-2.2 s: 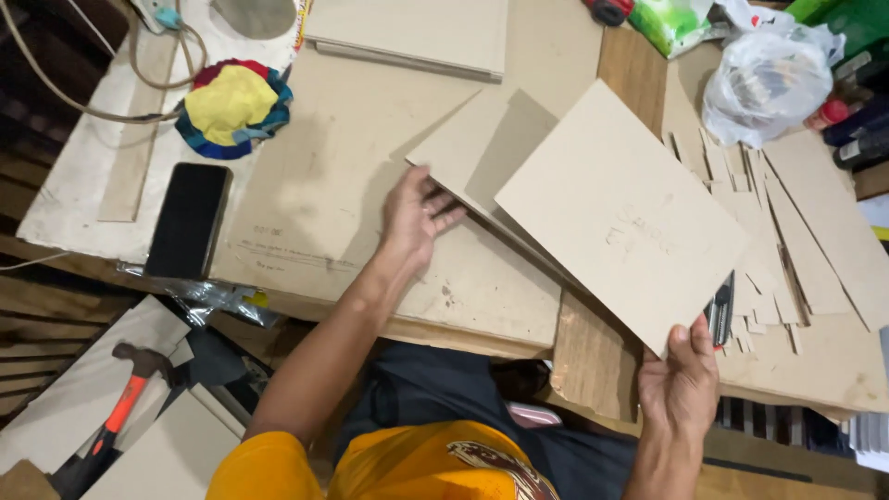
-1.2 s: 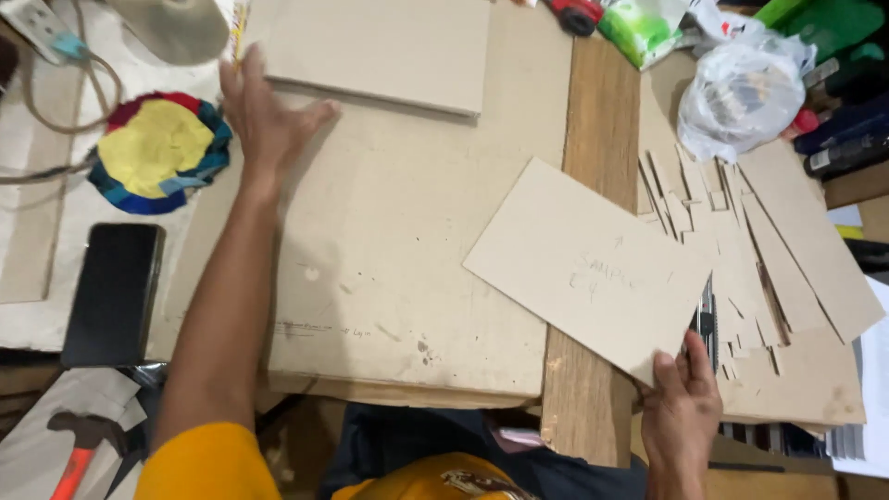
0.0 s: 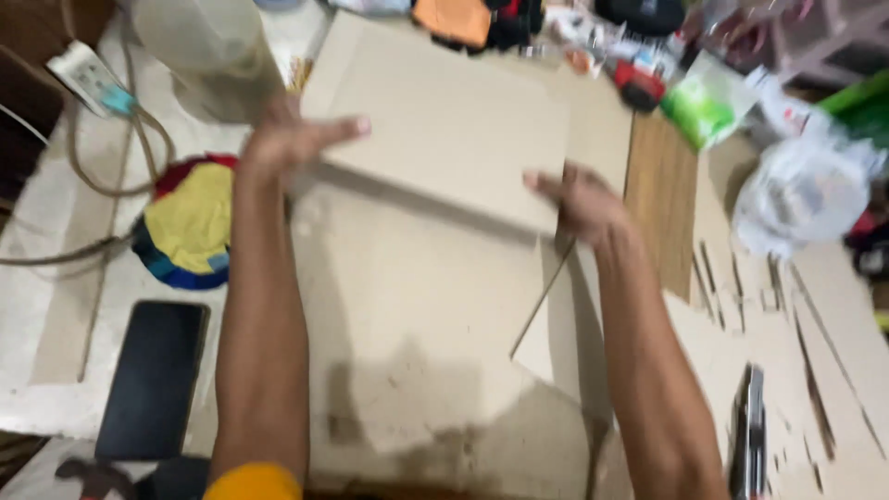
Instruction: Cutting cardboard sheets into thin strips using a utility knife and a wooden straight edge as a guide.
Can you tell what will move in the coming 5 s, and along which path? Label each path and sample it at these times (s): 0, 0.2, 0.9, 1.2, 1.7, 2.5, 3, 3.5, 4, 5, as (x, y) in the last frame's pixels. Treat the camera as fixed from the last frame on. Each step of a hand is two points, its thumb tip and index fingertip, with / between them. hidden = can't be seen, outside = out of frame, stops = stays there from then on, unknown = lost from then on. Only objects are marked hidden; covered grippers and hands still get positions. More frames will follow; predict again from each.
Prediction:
thick stack of cardboard sheets: (433, 125) (452, 109) (433, 157) (432, 161) (419, 170) (434, 169) (449, 175) (478, 226) (467, 201) (469, 185)
left hand: (367, 124)/(333, 100) (345, 149)/(291, 97) (354, 147)/(301, 81) (355, 145)/(296, 73) (333, 183)/(301, 154) (341, 158)/(265, 88) (354, 158)/(281, 81) (353, 180)/(299, 103) (339, 181)/(258, 102) (354, 166)/(287, 102)
right hand: (524, 174)/(560, 191) (550, 191)/(568, 162) (520, 208)/(566, 149) (548, 184)/(552, 157) (531, 218)/(541, 186) (571, 206)/(570, 190) (569, 215)/(575, 201) (606, 260)/(607, 266) (587, 232)/(638, 262) (565, 224)/(586, 227)

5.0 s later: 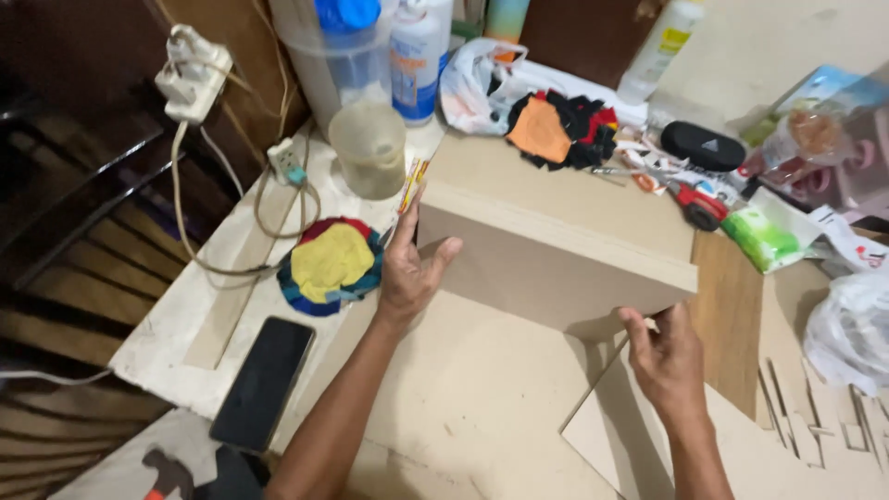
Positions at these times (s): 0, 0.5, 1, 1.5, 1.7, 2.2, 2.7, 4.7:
cardboard template sheet marked SAMPLE: (653, 437) (653, 437) (653, 437) (653, 437) (653, 437) outside outside hidden
thick stack of cardboard sheets: (549, 264) (550, 266) (519, 246) (521, 196) (533, 209) (532, 277) stops
left hand: (457, 240)/(419, 189) (456, 243)/(425, 199) (461, 202)/(433, 194) (467, 152)/(437, 157) (503, 173)/(486, 145) (547, 427)/(560, 391) outside outside
right hand: (627, 315)/(648, 321) (627, 310)/(657, 334) (598, 253)/(604, 255) (744, 414)/(740, 396) outside outside outside unknown

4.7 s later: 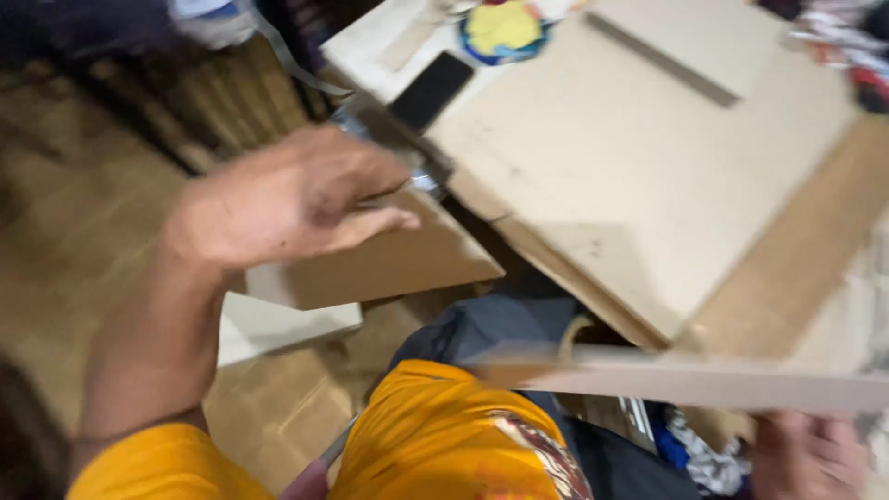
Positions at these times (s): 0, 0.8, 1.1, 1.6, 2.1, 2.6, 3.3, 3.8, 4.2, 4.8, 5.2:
cardboard template sheet marked SAMPLE: hidden (631, 204) (607, 190) (607, 181) (634, 196) (671, 166) (652, 163) (649, 159) (649, 166) (682, 161) (693, 170)
left hand: (417, 226)/(369, 215) (620, 149)/(674, 40) (533, 145)/(529, 53) (537, 138)/(537, 85) (548, 147)/(542, 108) (577, 114)/(572, 68) (563, 126)/(573, 101) (561, 123)/(571, 91) (559, 130)/(556, 105) (599, 123)/(594, 52) (599, 136)/(603, 71)

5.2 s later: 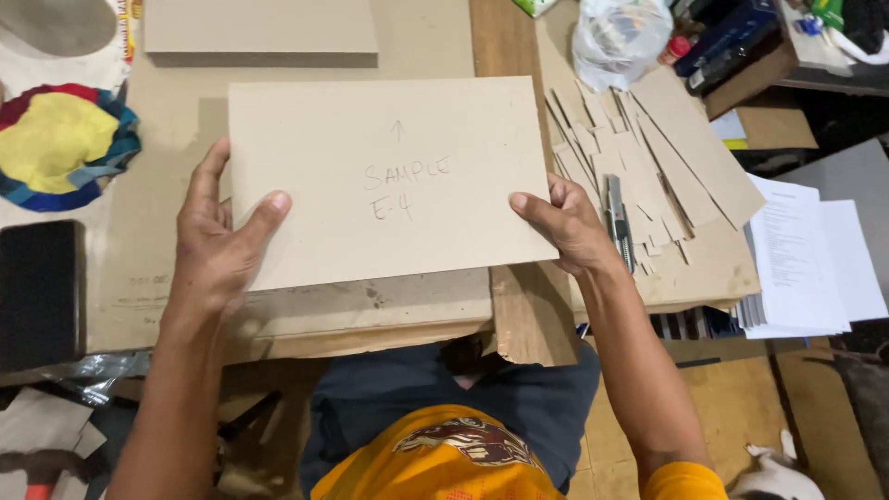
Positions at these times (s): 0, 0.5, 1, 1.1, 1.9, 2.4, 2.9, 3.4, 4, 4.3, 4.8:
cardboard template sheet marked SAMPLE: (392, 181) (397, 173) (434, 175) (436, 177) (444, 180) (352, 169) (350, 163) (395, 162) (480, 208) (476, 203) (478, 189)
left hand: (284, 209)/(222, 142) (289, 206)/(233, 143) (294, 205)/(247, 139) (293, 206)/(248, 141) (298, 223)/(252, 149) (241, 194)/(204, 138) (246, 182)/(216, 135) (281, 119)/(258, 86) (466, 125)/(467, 101) (465, 123)/(468, 94) (471, 121)/(473, 90)
right hand: (508, 194)/(510, 182) (524, 195)/(524, 175) (554, 203)/(545, 173) (554, 201)/(549, 176) (551, 212)/(541, 191) (458, 177)/(479, 200) (457, 178)/(466, 189) (471, 251)/(480, 239) (473, 341)/(468, 321) (471, 339)/(448, 316) (486, 247)/(501, 220)

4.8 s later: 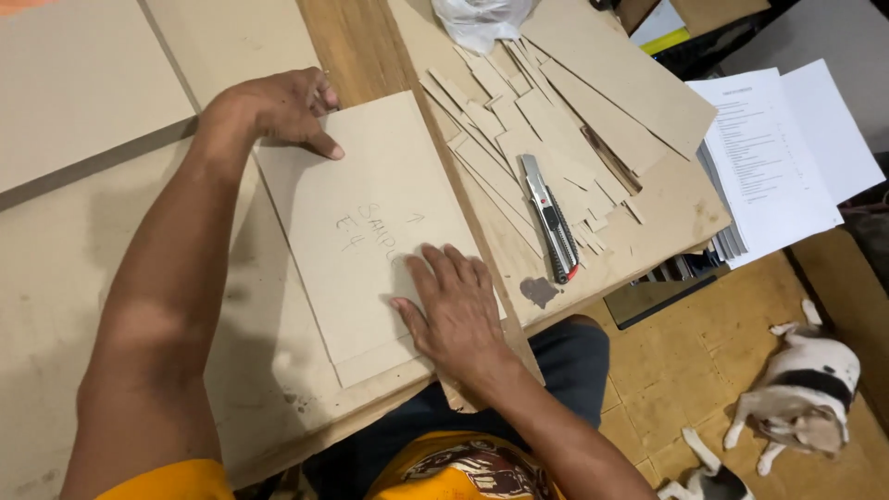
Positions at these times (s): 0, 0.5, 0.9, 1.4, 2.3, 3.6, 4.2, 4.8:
utility knife: (549, 218) (549, 218) (544, 206) (457, 141) (434, 115) (443, 176) (494, 293) (507, 330)
left hand: (338, 156)/(332, 112) (421, 225)/(409, 155) (440, 273)/(405, 155) (440, 272)/(408, 154) (435, 271)/(408, 153) (444, 282)/(408, 158) (450, 278)/(410, 149) (451, 277)/(407, 147)
right hand: (397, 304)/(408, 263) (402, 299)/(413, 262) (542, 228)/(564, 200) (461, 164)/(466, 129) (448, 137)/(443, 103) (457, 209)/(460, 178) (510, 352)/(508, 298) (524, 401)/(525, 343)

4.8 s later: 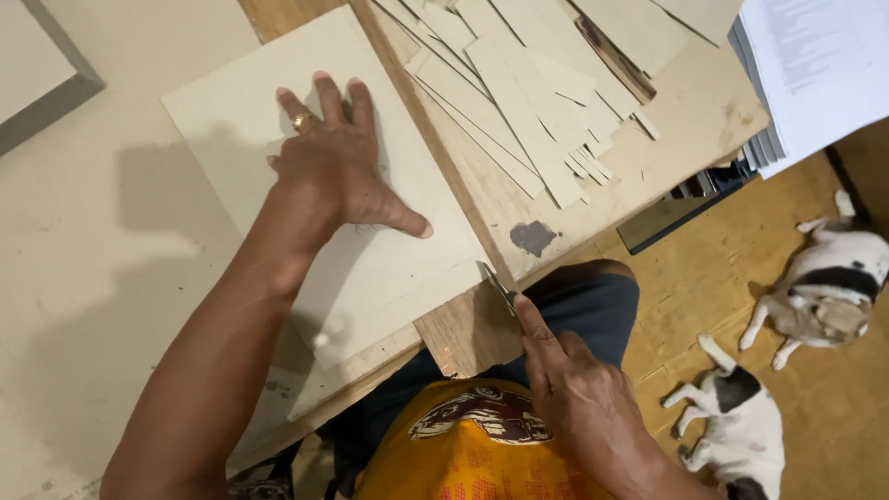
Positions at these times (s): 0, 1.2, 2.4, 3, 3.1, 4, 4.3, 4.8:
cardboard template sheet marked SAMPLE: (326, 183) (336, 198) (334, 199) (332, 189) (332, 186) (339, 205) stops
utility knife: (500, 290) (407, 77) (422, 148) (500, 285) (503, 289) (458, 137) (376, 50) (365, 46)
left hand: (429, 239)/(355, 83) (419, 241)/(358, 94) (423, 244)/(361, 99) (434, 243)/(360, 88) (434, 242)/(360, 87) (429, 245)/(359, 90) (421, 246)/(360, 98) (419, 247)/(361, 100)
right hand: (527, 358)/(523, 297) (417, 111)/(410, 61) (441, 185)/(437, 141) (530, 351)/(518, 287) (533, 358)/(524, 292) (480, 182)/(474, 124) (398, 81)/(384, 32) (383, 75)/(372, 32)

